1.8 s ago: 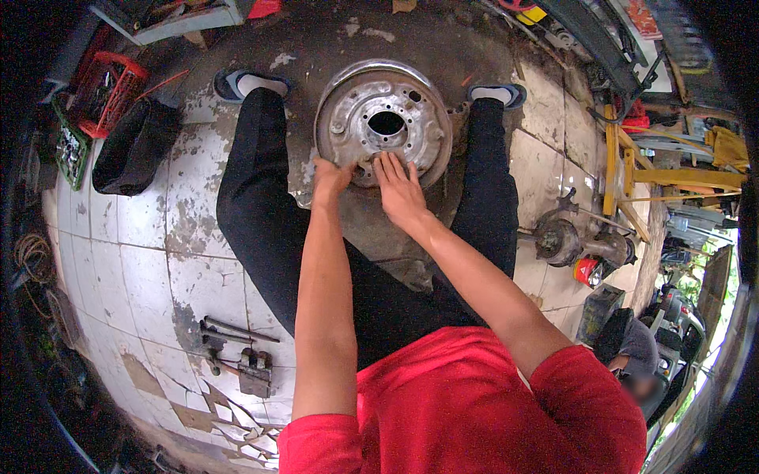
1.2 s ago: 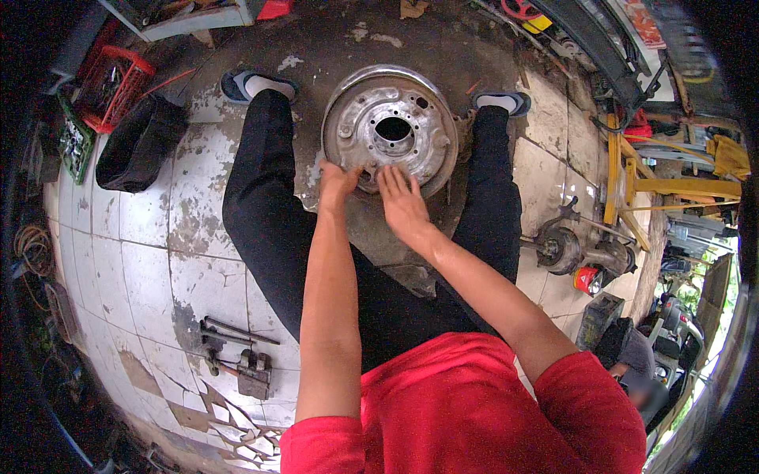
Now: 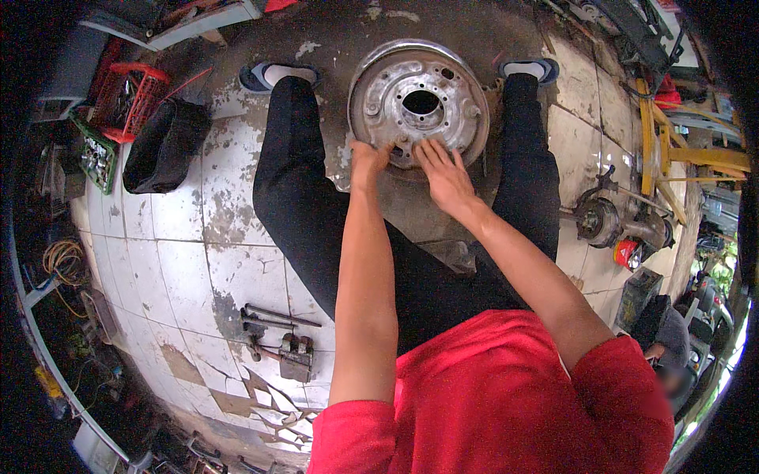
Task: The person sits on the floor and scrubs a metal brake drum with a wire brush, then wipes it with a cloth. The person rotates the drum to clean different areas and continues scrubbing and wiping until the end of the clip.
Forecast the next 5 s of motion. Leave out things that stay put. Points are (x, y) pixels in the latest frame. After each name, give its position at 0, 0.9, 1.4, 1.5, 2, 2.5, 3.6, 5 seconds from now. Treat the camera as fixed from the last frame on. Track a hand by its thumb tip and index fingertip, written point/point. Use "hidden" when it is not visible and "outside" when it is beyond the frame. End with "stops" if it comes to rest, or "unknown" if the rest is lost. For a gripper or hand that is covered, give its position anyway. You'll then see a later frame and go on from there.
round metal brake backing plate: (419, 111) (417, 112) (418, 112) (419, 112) (420, 115) (415, 112) (417, 130) (410, 126)
reddish sandpaper piece: hidden hidden hidden hidden hidden (431, 138) (417, 125) (405, 117)
left hand: (392, 147)/(346, 140) (391, 147)/(348, 139) (369, 127)/(352, 138) (360, 128)/(354, 136) (363, 132)/(357, 149) (357, 117)/(363, 130) (376, 147)/(393, 153) (384, 139)/(376, 151)
right hand: (433, 174)/(420, 147) (425, 175)/(411, 150) (431, 164)/(420, 139) (437, 159)/(424, 132) (447, 166)/(437, 142) (446, 162)/(436, 138) (406, 160)/(412, 132) (406, 130)/(411, 117)

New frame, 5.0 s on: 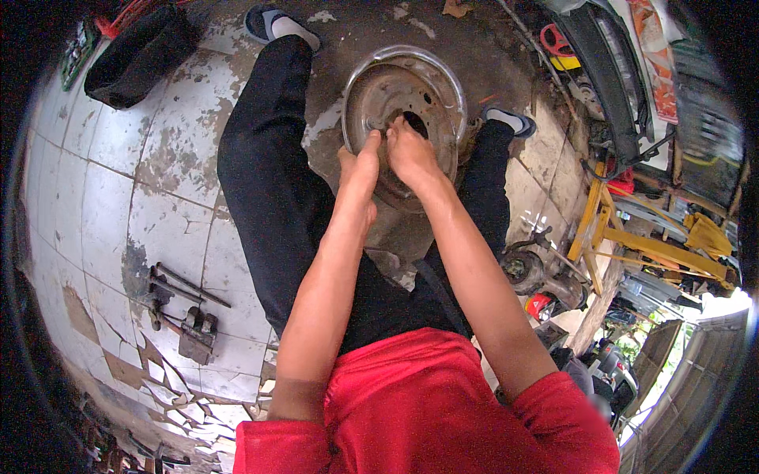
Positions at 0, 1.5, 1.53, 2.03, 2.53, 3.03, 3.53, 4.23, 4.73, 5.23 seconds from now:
reddish sandpaper piece: (395, 120) (401, 131) (401, 132) (397, 131) (400, 127) (398, 113) (433, 149) (457, 155) (418, 148) (418, 155)
left hand: (377, 132)/(355, 141) (376, 140)/(350, 148) (376, 139)/(350, 148) (374, 135)/(348, 147) (371, 136)/(348, 146) (370, 133)/(345, 141) (340, 125)/(321, 139) (343, 117)/(314, 118) (424, 144)/(406, 122) (407, 127)/(421, 123)
right hand: (392, 132)/(399, 122) (389, 151)/(398, 133) (388, 149)/(398, 130) (387, 151)/(391, 127) (389, 149)/(392, 125) (386, 135)/(393, 117) (469, 151)/(444, 135) (512, 177)/(468, 136) (428, 177)/(400, 154) (403, 179)/(422, 157)

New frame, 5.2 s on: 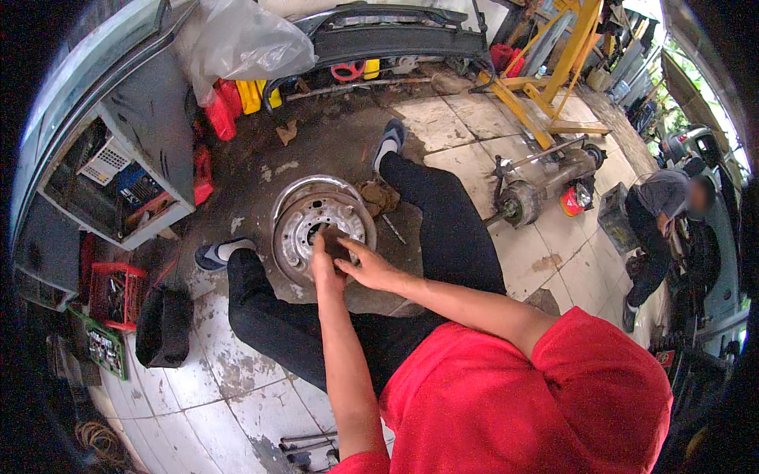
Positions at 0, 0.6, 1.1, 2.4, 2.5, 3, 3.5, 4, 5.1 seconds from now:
round metal brake backing plate: (320, 236) (320, 236) (319, 249) (299, 204) (297, 201) (299, 195) (294, 190) (295, 183) (297, 195)
reddish sandpaper piece: (336, 243) (355, 259) (340, 269) (355, 237) (353, 237) (361, 222) (314, 178) (300, 200) (301, 193)
left hand: (315, 237)/(323, 226) (340, 252)/(343, 257) (294, 287)/(306, 292) (267, 192)/(258, 212) (269, 185)/(257, 204) (275, 170)/(260, 168) (270, 163)/(261, 170) (281, 160)/(271, 166) (271, 153)/(269, 161)
right hand: (333, 264)/(339, 241) (348, 258)/(343, 262) (341, 270)/(336, 266) (363, 240)/(345, 239) (357, 241)/(343, 238) (364, 224)/(352, 221) (307, 185)/(306, 179) (303, 207)/(296, 196) (302, 197)/(293, 191)

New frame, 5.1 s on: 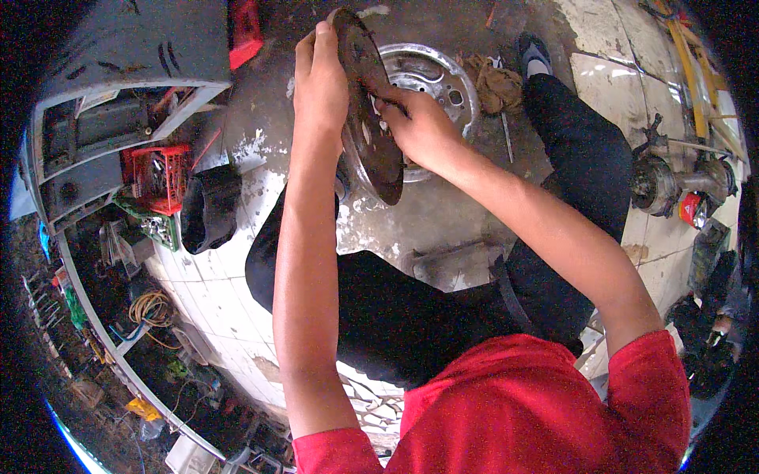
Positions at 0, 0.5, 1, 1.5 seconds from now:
reddish sandpaper piece: (378, 94) (374, 73) (394, 49) (377, 51)
left hand: (320, 28)/(325, 28) (329, 26)/(328, 29) (346, 27)/(335, 30) (333, 29)/(327, 30)
right hand: (378, 105)/(366, 86) (378, 98)/(365, 72) (394, 55)/(382, 44) (379, 70)/(372, 47)

